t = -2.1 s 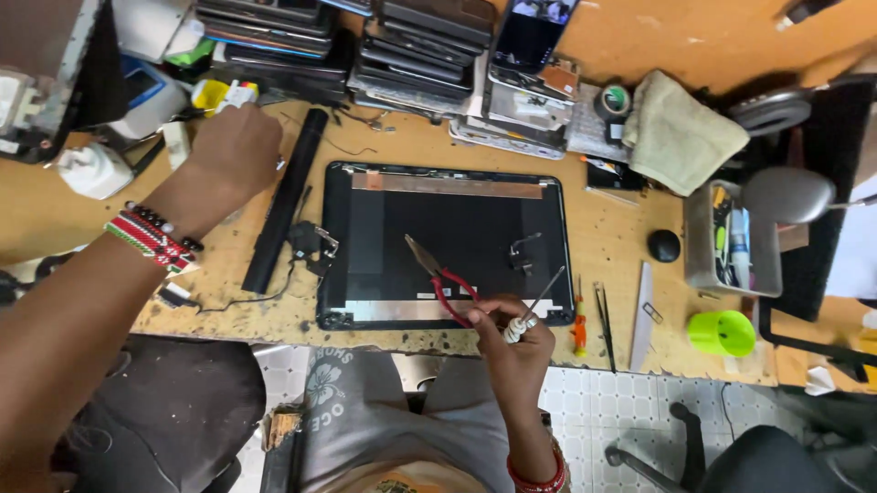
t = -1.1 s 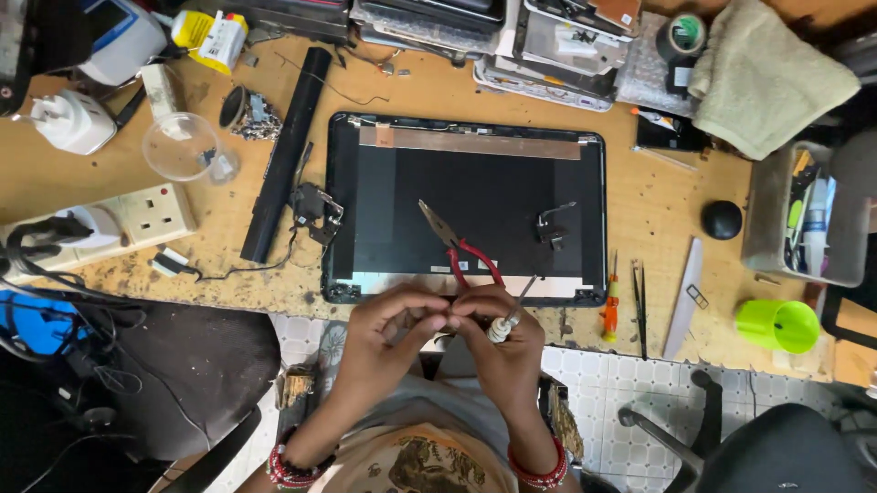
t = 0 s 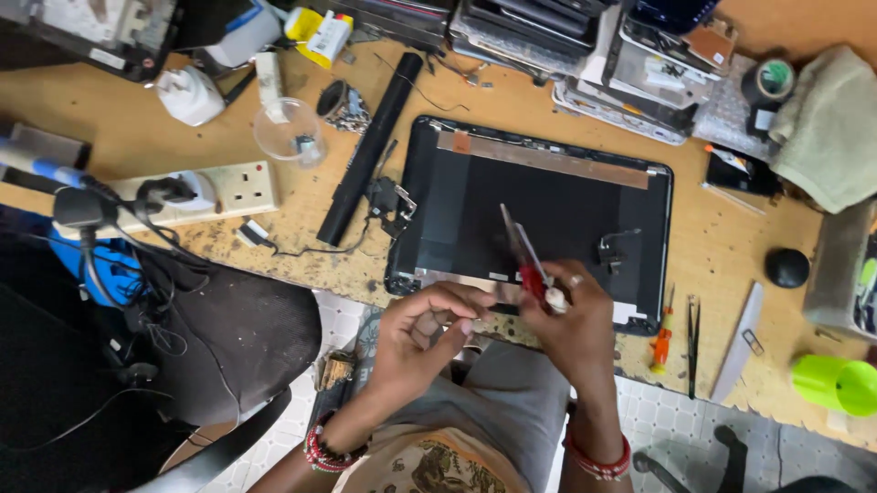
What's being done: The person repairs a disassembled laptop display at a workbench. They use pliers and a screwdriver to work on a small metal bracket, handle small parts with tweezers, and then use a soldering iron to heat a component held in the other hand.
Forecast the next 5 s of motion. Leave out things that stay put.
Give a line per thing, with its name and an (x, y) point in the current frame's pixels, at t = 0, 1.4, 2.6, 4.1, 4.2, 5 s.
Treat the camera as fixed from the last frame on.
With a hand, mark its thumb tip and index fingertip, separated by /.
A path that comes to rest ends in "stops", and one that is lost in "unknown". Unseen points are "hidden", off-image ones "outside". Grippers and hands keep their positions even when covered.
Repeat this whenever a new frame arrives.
red-handled needle-nose pliers: (525, 263) (480, 331) (489, 339) (526, 367) stops
white-handled screwdriver: (552, 293) (515, 364) (531, 368) (656, 388) (671, 390) (632, 370)
left hand: (471, 322)/(473, 321) (460, 297)/(455, 284) (462, 315)/(455, 269) (522, 370)/(537, 406) (528, 370)/(539, 409) (549, 381)/(527, 410)
right hand: (525, 293)/(531, 271) (472, 356)/(462, 346) (475, 362)/(464, 362) (641, 384)/(668, 355) (642, 383)/(684, 374) (615, 375)/(644, 368)

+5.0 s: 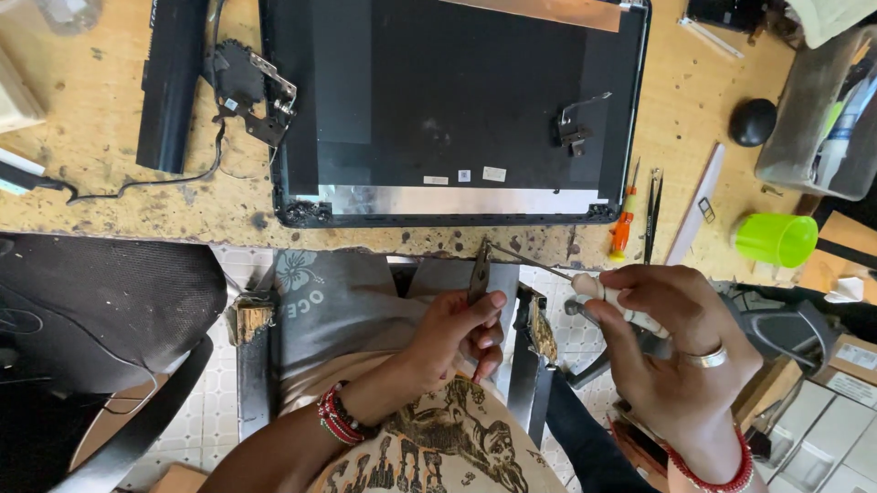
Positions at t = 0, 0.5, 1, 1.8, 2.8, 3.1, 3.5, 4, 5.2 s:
white-handled screwdriver: (610, 297) (591, 290) (610, 280) (583, 254) (562, 271) (587, 278) (586, 208) outside (587, 91)
left hand: (501, 301)/(479, 334) (497, 294)/(483, 331) (498, 293)/(483, 328) (484, 292)/(479, 326) (482, 290)/(474, 320) (481, 289)/(472, 321) (487, 288)/(476, 319) (494, 290)/(481, 319) (477, 308)/(468, 329)
right hand: (589, 304)/(627, 295) (615, 314)/(565, 303) (579, 290)/(604, 262) (511, 260)/(509, 260) (495, 257)/(495, 251) (507, 249)/(505, 250) (419, 152)/(435, 165) outside (485, 244)/(512, 229)

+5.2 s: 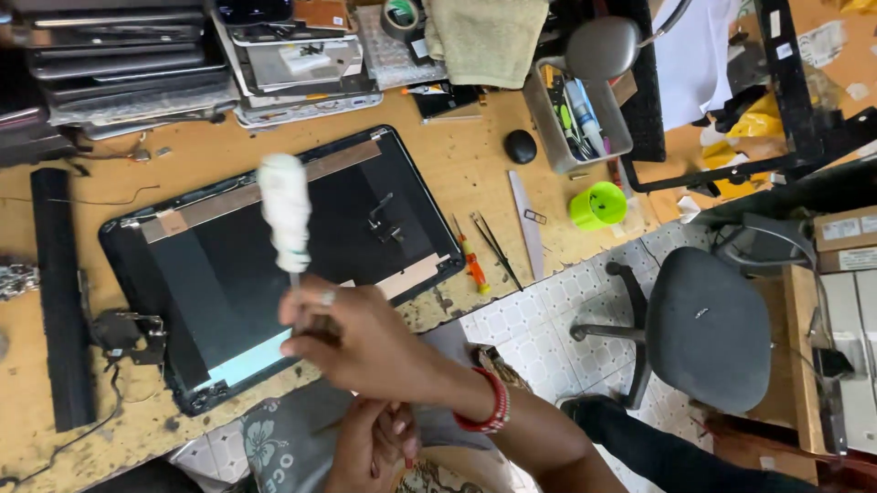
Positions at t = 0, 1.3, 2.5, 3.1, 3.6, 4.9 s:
red-handled needle-nose pliers: hidden (397, 361) (415, 350) (426, 346) stops
white-handled screwdriver: (288, 226) (630, 213) (539, 74) (531, 78) (530, 85) (518, 96)
left hand: (390, 390)/(394, 412) (418, 367)/(418, 397) (434, 354)/(434, 381) (445, 349)/(444, 378) stops
right hand: (282, 348)/(290, 329) (568, 227)/(551, 229) (502, 115)/(496, 118) (500, 113)/(496, 118) (502, 112)/(499, 120) (496, 120)/(492, 126)

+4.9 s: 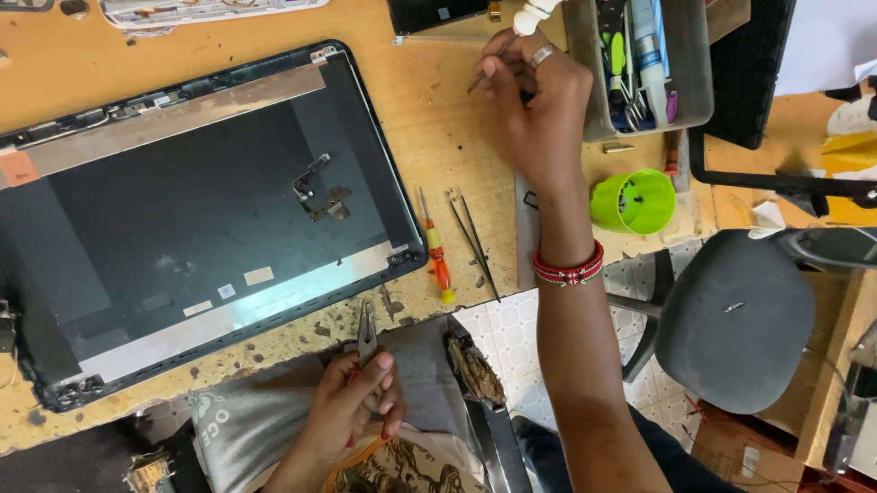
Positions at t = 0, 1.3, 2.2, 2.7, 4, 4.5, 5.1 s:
white-handled screwdriver: (534, 14) (579, 11) (497, 308) (492, 311) (460, 304) (609, 168) (603, 112)
left hand: (387, 358)/(383, 389) (383, 360)/(379, 394) (376, 357)/(376, 388) (388, 341)/(393, 374) (382, 339)/(386, 373) (372, 359)/(371, 392) (372, 363)/(370, 393)
right hand: (491, 54)/(485, 64) (496, 55)/(495, 56) (402, 302)/(398, 304) (398, 304)/(402, 298) (359, 303)/(375, 309) (506, 162)/(492, 164) (505, 127)/(488, 134)

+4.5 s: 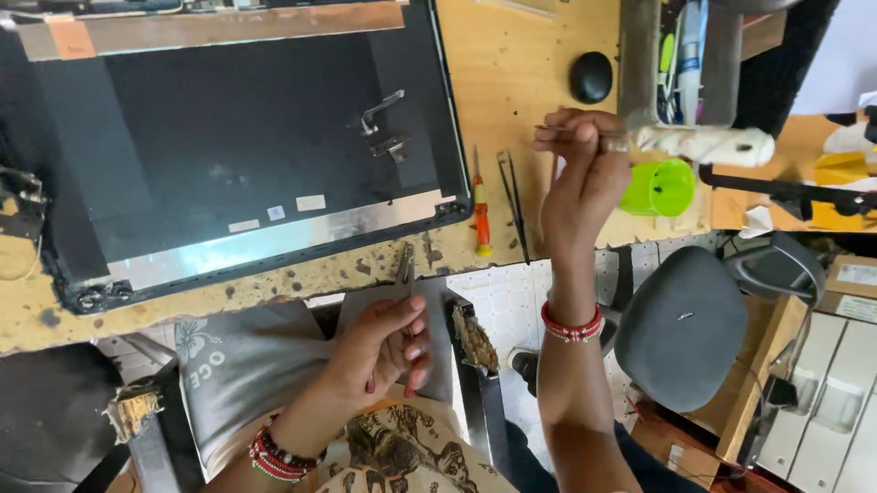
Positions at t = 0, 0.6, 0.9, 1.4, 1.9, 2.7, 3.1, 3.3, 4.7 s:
white-handled screwdriver: (688, 142) (690, 93) (624, 116) (632, 109) (649, 121) (567, 238) (551, 240) stops
left hand: (417, 304)/(412, 336) (413, 309)/(408, 338) (415, 308)/(409, 341) (415, 309)/(410, 338) (415, 309)/(409, 340) (420, 298)/(418, 329) (424, 291)/(424, 323) stops
right hand: (592, 126)/(572, 129) (599, 93)/(574, 100) (570, 102)/(562, 95) (554, 105)/(548, 104) (562, 108)/(558, 109) (474, 243)/(485, 237) (461, 243)/(471, 238) stops

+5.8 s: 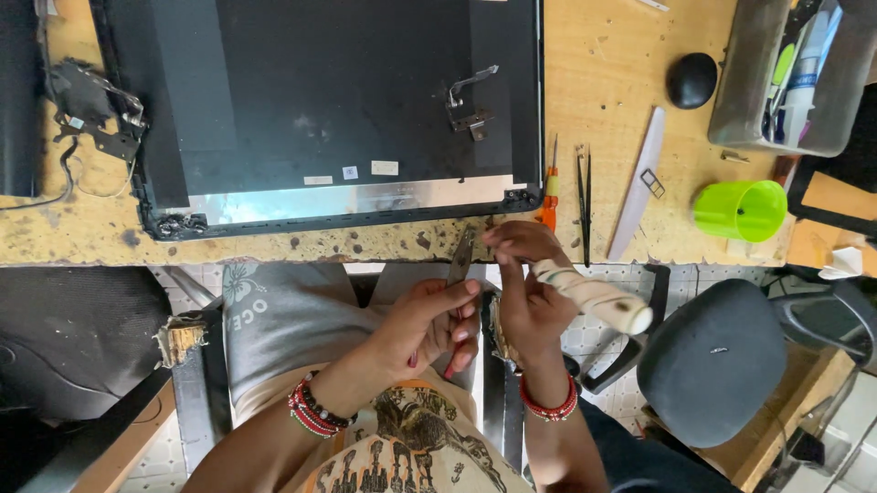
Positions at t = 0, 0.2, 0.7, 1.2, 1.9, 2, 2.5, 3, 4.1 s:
red-handled needle-nose pliers: (458, 274) (457, 272) (457, 271) (458, 271) (460, 270) (461, 270) (455, 272) (474, 269) (482, 281)
white-handled screwdriver: (586, 293) (575, 292) (600, 273) (581, 280) (589, 249) (594, 244) (638, 234) (615, 278) (608, 271)
left hand: (474, 283)/(471, 312) (476, 281)/(470, 311) (477, 278)/(469, 309) (474, 279)/(471, 307) (473, 278)/(470, 305) (473, 279)/(472, 306) (477, 279)/(470, 310) (493, 289)/(483, 315) (487, 318)/(456, 314)
right hand: (498, 246)/(500, 253) (488, 241)/(486, 246) (503, 240)/(501, 242) (500, 240)/(493, 244) (489, 223)/(488, 206) (494, 232)/(497, 222) (516, 226)/(543, 220) (543, 300)/(539, 297) (542, 299)/(536, 292)

